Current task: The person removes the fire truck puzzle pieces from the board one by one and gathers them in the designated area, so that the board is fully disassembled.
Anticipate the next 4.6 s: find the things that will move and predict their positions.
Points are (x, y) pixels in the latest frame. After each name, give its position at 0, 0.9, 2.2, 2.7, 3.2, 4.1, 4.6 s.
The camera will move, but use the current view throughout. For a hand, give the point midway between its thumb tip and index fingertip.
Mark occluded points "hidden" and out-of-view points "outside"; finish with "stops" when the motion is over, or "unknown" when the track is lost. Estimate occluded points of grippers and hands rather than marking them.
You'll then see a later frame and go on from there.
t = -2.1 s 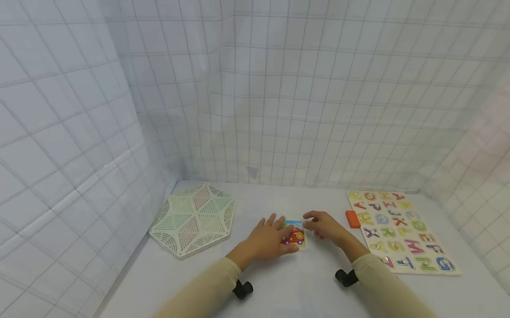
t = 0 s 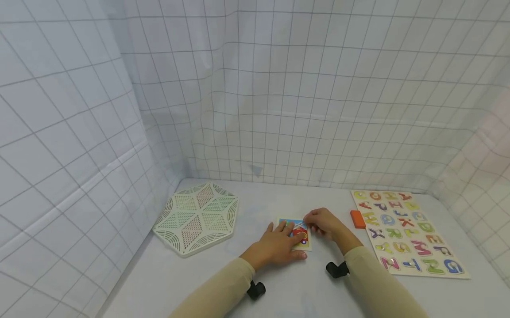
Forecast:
light blue puzzle piece with red tab: (304, 223) (304, 223) (304, 222) (309, 219) (338, 217) (348, 229) (348, 229)
right hand: (296, 220) (295, 221) (294, 223) (302, 219) (330, 218) (343, 228) (323, 219)

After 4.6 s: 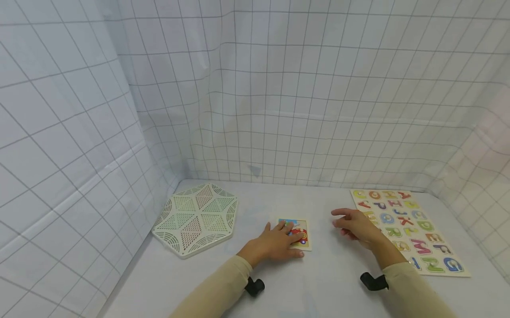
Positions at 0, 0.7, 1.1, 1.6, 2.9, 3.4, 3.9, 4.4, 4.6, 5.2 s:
blue puzzle piece with green tab: (292, 222) (292, 222) (292, 222) (293, 222) (293, 222) (311, 216) (334, 227) stops
right hand: (323, 218) (291, 223) (291, 222) (290, 221) (290, 224) (309, 219) (333, 228) (334, 229) (335, 228) (332, 224)

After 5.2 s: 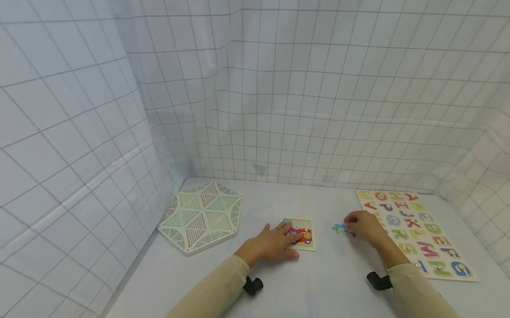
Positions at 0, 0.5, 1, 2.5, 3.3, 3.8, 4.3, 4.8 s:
blue and green corner puzzle piece: (288, 221) (288, 221) (288, 221) (287, 222) (287, 222) (287, 222) (287, 221) (310, 215)
right hand: (337, 224) (341, 229) (341, 229) (282, 225) (282, 225) (283, 226) (283, 225) (305, 218)

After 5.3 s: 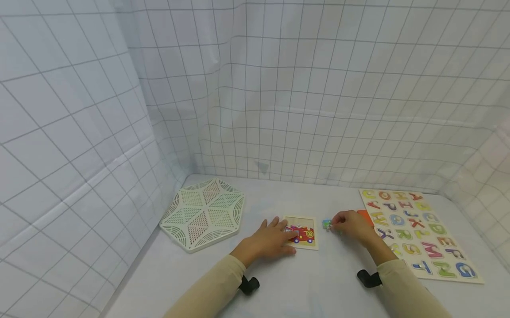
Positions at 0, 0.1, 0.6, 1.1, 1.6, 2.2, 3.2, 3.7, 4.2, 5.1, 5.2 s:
red and yellow puzzle piece: (310, 233) (310, 233) (310, 233) (310, 233) (309, 233) (308, 233) (309, 232) (308, 232) (331, 230) (360, 242) (359, 242)
right hand: (323, 227) (323, 228) (322, 228) (304, 229) (304, 232) (304, 232) (302, 230) (303, 230) (325, 230) (353, 242) (353, 243)

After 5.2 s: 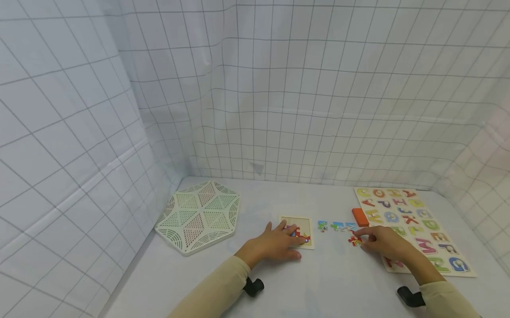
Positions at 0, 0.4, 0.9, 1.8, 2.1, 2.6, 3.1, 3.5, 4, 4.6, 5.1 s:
red puzzle piece with blue window: (297, 231) (297, 231) (297, 231) (295, 232) (295, 233) (295, 233) (295, 232) (296, 231) (318, 224) (340, 239) (339, 240)
right hand: (349, 241) (342, 234) (316, 225) (291, 228) (291, 230) (290, 230) (290, 228) (290, 226) (311, 220) (334, 236) (333, 235)

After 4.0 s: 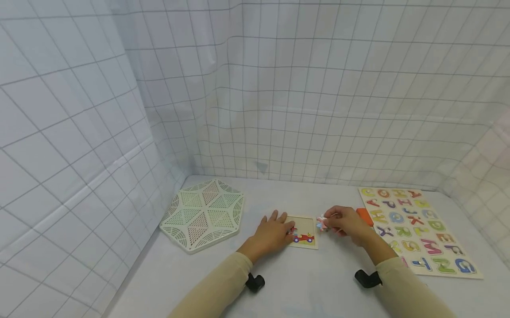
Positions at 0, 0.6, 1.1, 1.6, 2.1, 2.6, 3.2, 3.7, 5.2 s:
red puzzle piece with blue window: (322, 223) (344, 239) (343, 239) (345, 239) (346, 238) (348, 238) hidden hidden hidden
red and white puzzle piece: hidden hidden (290, 230) (290, 230) (290, 230) (290, 230) (290, 230) (295, 225) (328, 237)
left hand: (286, 230) (288, 229) (284, 230) (279, 238) (279, 240) (279, 241) (281, 245) (282, 240) (282, 234)
right hand: (315, 219) (338, 235) (337, 235) (312, 227) (288, 227) (286, 227) (285, 227) (292, 224) (320, 231)

